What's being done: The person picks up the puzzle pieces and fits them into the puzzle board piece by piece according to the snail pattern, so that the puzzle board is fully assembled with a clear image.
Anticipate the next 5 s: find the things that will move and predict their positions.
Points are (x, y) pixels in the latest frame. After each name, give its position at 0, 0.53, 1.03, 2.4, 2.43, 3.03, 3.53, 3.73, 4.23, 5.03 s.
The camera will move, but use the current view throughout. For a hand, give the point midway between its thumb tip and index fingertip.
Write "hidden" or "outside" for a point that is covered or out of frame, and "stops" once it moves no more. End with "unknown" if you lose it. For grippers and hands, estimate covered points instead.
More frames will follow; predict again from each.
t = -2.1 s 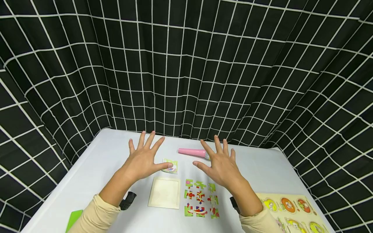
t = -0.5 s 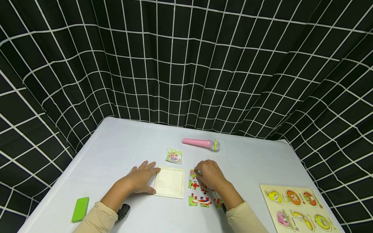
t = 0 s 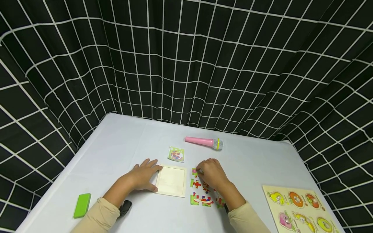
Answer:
green corner puzzle piece with pink flower: (195, 172) (183, 171) (169, 174) (164, 171) stops
right hand: (201, 173) (188, 171) (174, 174) (169, 172) (169, 172) (170, 173) (191, 168) (204, 168) (211, 175) (211, 176)

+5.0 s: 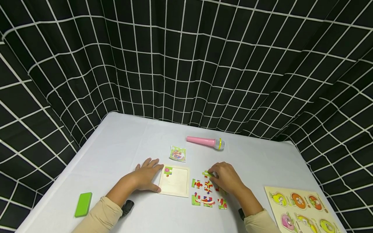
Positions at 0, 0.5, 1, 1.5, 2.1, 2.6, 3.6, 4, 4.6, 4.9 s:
green edge puzzle piece with red tips: (207, 174) (196, 171) (182, 171) (174, 171) stops
right hand: (213, 176) (202, 173) (188, 173) (181, 173) (179, 174) (180, 173) (200, 176) (219, 178) (225, 180) (225, 180)

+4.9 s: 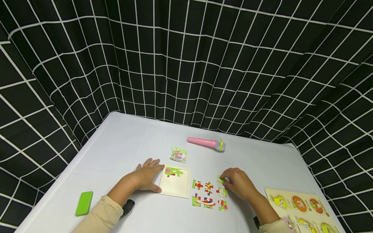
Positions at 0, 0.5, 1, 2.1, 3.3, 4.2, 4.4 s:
green corner puzzle piece with white spots: (221, 179) (209, 176) (190, 174) (185, 173) stops
green-edged puzzle piece with red shell: (198, 185) (198, 185) (198, 185) hidden (197, 184) (179, 181) (174, 182)
right hand: (226, 181) (215, 178) (194, 175) (188, 176) (201, 186) (184, 182) (178, 182)

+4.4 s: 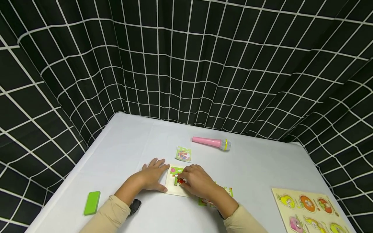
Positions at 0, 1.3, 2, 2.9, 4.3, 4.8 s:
red and white center puzzle piece: (215, 186) (215, 186) hidden (214, 188) (183, 181) (182, 180)
right hand: (183, 182) (178, 179) (186, 178) (218, 189) (187, 182) (185, 181)

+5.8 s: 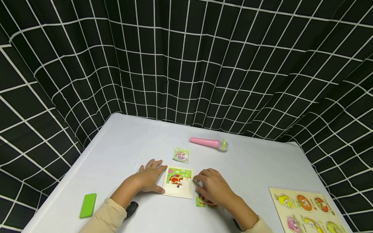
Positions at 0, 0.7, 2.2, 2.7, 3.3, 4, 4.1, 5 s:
green and white puzzle piece with red tab: (226, 191) (226, 191) (187, 181) stops
green corner puzzle piece with red patch: (200, 202) (200, 202) (200, 202) (200, 202) (200, 202) (200, 201) (200, 201) (183, 189)
right hand: (199, 185) (230, 193) (193, 183) (190, 184) (191, 184) (204, 199) (204, 201) (187, 190)

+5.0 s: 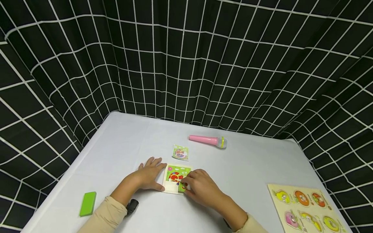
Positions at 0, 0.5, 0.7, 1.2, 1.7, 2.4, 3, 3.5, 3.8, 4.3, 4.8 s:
green corner puzzle piece with red patch: (182, 187) (170, 185) stops
puzzle piece with red, white and purple stripes: hidden hidden hidden hidden hidden (212, 200) (211, 200) (210, 198) (203, 192) (180, 187) (177, 186)
right hand: (187, 188) (175, 187) (174, 187) (173, 187) (184, 188) (218, 203) (218, 203) (216, 200) (209, 194) (186, 189) (181, 188)

